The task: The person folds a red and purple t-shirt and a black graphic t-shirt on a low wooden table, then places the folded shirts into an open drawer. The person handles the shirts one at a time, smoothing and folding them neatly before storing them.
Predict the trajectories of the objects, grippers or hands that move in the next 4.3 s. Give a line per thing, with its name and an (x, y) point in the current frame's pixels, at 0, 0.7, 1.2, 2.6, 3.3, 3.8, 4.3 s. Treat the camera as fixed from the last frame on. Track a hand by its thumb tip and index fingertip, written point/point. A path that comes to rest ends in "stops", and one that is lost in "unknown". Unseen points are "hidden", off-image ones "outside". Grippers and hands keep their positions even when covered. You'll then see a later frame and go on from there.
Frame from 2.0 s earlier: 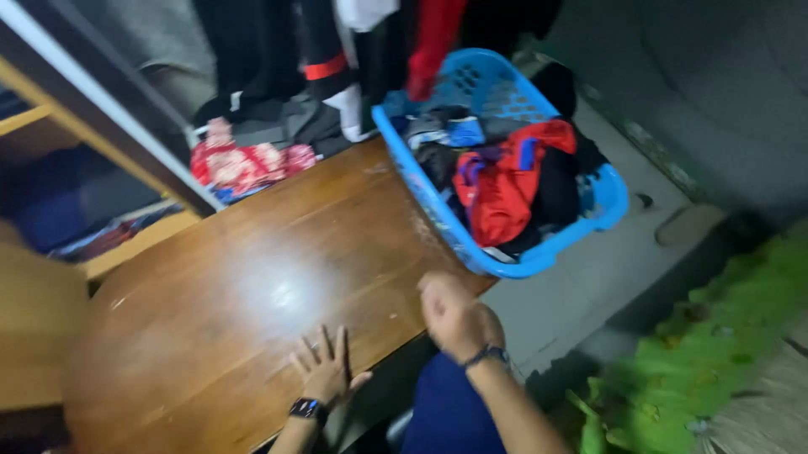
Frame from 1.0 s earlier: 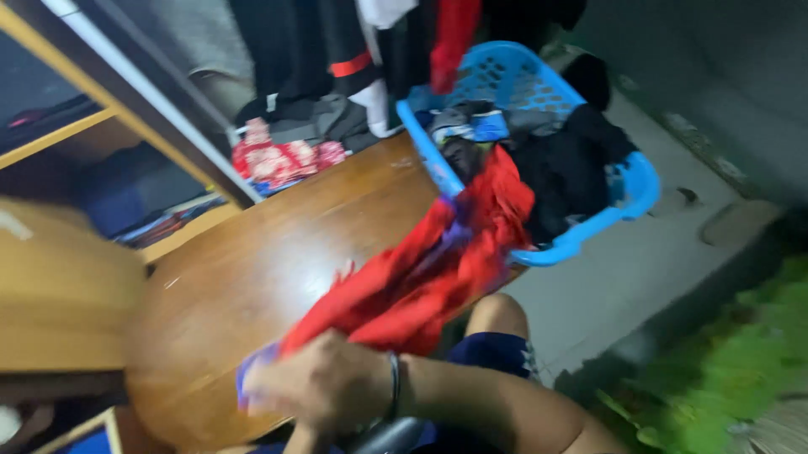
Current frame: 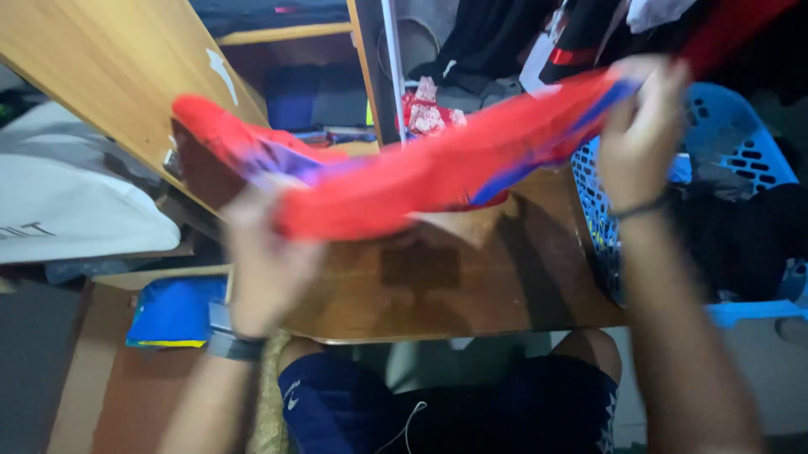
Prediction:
red and purple t-shirt: (404, 177) (420, 244) (443, 266) (451, 257) (491, 271) (468, 353) (492, 344)
left hand: (321, 208)/(319, 198) (435, 335)/(429, 293) (371, 334)/(370, 317) (474, 304)/(462, 269) (349, 283)/(361, 268) (142, 374)/(154, 316) (220, 295)/(220, 292)
right hand: (627, 91)/(616, 75) (478, 329)/(467, 315) (571, 272)/(562, 271) (528, 270)/(526, 273) (709, 294)/(693, 269) unknown

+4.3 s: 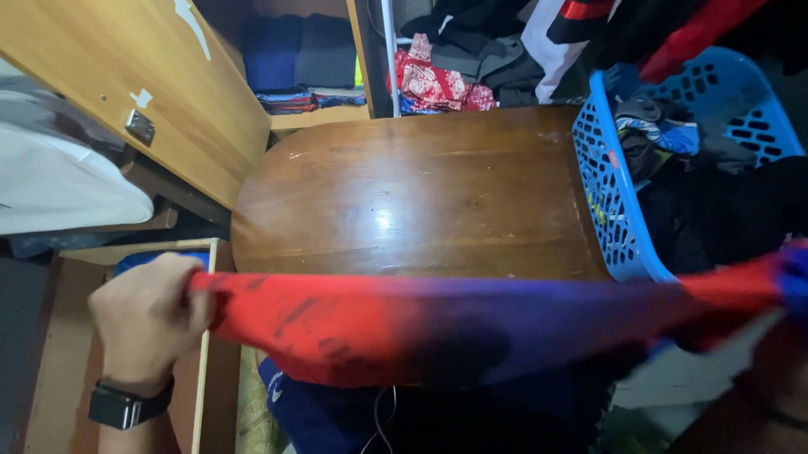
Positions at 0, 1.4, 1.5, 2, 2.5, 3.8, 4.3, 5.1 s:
red and purple t-shirt: (492, 325) (415, 243) (414, 241) (416, 251) (413, 244) (414, 227) (425, 224) (439, 216)
left hand: (196, 278)/(196, 274) (318, 241)/(292, 229) (320, 241)/(295, 227) (340, 230)/(323, 209) (335, 215)/(315, 194) (342, 183)/(328, 170) (474, 134)/(464, 124) (505, 136)/(498, 110)

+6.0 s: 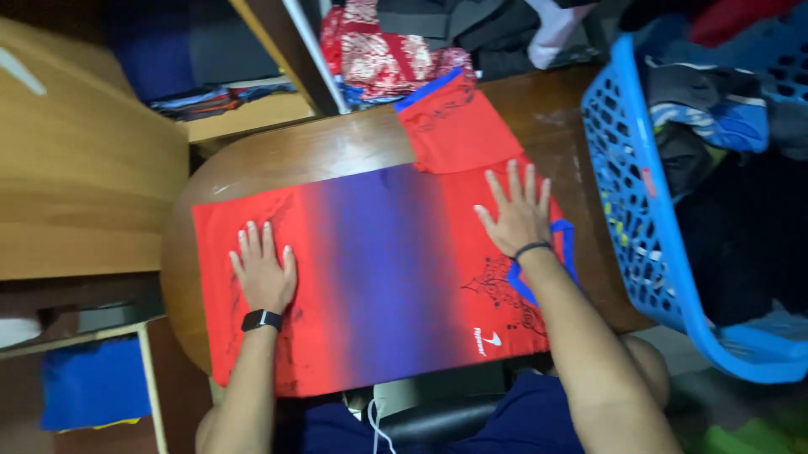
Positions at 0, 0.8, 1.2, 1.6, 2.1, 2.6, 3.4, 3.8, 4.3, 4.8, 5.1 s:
red and purple t-shirt: (385, 275) (383, 276) (387, 275) (380, 273) (391, 308) (400, 305) (418, 299) (404, 299) (402, 294) (401, 309) (387, 310)
left hand: (291, 249)/(269, 225) (208, 213)/(204, 205) (202, 207)/(196, 206) (192, 231)/(199, 222) (218, 334)/(221, 331) (398, 300)/(398, 287) (470, 307)/(474, 302) (465, 286)/(476, 270) (487, 277)/(487, 237) (397, 270)/(396, 239) (292, 278)/(280, 249)
right hand: (479, 209)/(488, 173) (474, 132)/(509, 110) (489, 119)/(500, 113) (501, 124)/(511, 107) (547, 277)/(547, 260) (539, 256)/(545, 231) (554, 309)/(546, 270) (518, 339)/(525, 314) (509, 354)/(511, 340) (495, 258)/(507, 219) (495, 259)/(513, 216)

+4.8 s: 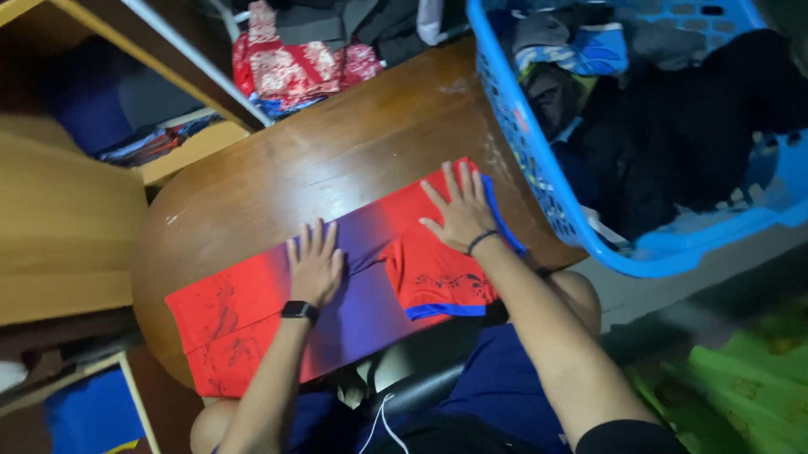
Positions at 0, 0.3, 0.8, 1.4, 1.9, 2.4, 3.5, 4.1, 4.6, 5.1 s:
left hand: (339, 250)/(334, 223) (249, 280)/(234, 255) (307, 292)/(301, 271) (407, 322)/(417, 306) (415, 319)/(419, 308) (401, 270)/(403, 265) (415, 261)/(419, 233) (398, 252)/(404, 223) (341, 257)/(338, 232) (189, 292)/(190, 284)
right hand: (421, 218)/(424, 181) (423, 220)/(431, 176) (434, 256)/(433, 217) (478, 322)/(468, 294) (479, 306)/(479, 305) (472, 262)/(469, 255) (458, 225)/(457, 201) (416, 238)/(413, 209) (447, 198)/(452, 175) (477, 166)/(485, 155)

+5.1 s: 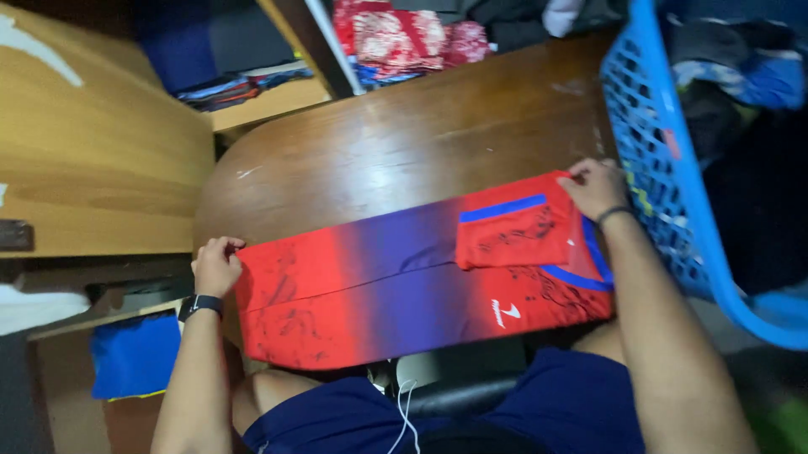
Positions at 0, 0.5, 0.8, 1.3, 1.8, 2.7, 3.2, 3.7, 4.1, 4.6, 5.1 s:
red and purple t-shirt: (410, 280) (408, 275) (404, 256) (393, 211) (392, 209) (396, 218) (392, 233) (389, 254) (390, 232) (394, 211) (383, 213)
left hand: (239, 251)/(240, 243) (236, 250)/(234, 250) (225, 209)/(222, 208) (194, 161)/(193, 155) (327, 258)/(310, 231) (300, 327)/(297, 321) (278, 329)/(281, 323) (270, 328)/(267, 327) (258, 280)/(250, 273) (252, 248)/(248, 241) (274, 256)/(242, 238)
right hand: (559, 179)/(570, 169) (571, 168)/(573, 168) (560, 127)/(562, 126) (550, 73)/(561, 62) (504, 240)/(516, 201) (533, 325)/(537, 319) (566, 343)/(560, 339) (581, 320)/(578, 319) (561, 226)/(559, 227) (552, 155)/(552, 151) (516, 185)/(526, 165)

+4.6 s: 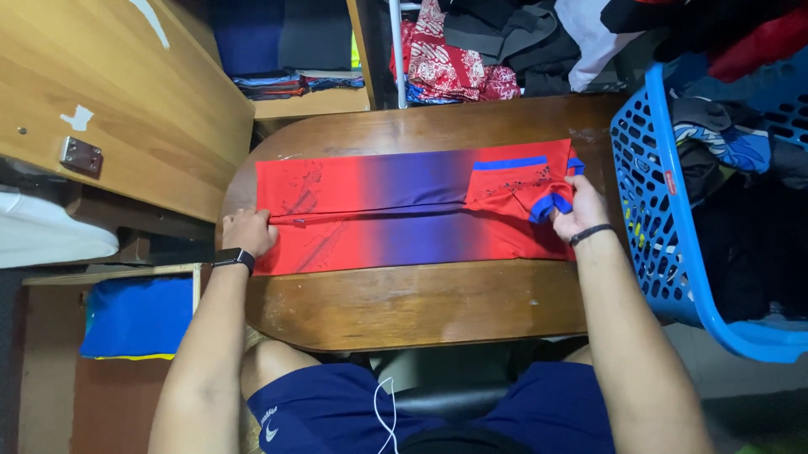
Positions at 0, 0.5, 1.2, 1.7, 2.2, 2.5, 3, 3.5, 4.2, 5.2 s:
red and purple t-shirt: (417, 209) (412, 206) (411, 224) (413, 232) (422, 230) (427, 227) (420, 229) (433, 228) (425, 233) (411, 227)
left hand: (273, 226)/(268, 220) (300, 232)/(275, 209) (315, 262)/(280, 243) (396, 259)/(394, 242) (472, 217)/(474, 203) (469, 189)/(464, 173) (489, 165)/(480, 163) (514, 196)/(515, 184) (534, 269)/(543, 243) (484, 167)/(475, 156)
right hand: (564, 179)/(563, 176) (532, 198)/(541, 183) (520, 262)/(532, 233) (567, 280)/(574, 270) (571, 275)/(578, 276) (577, 273)/(580, 271) (582, 270)/(584, 267) (578, 264)/(583, 262) (534, 281)/(566, 251) (542, 269)/(558, 239)

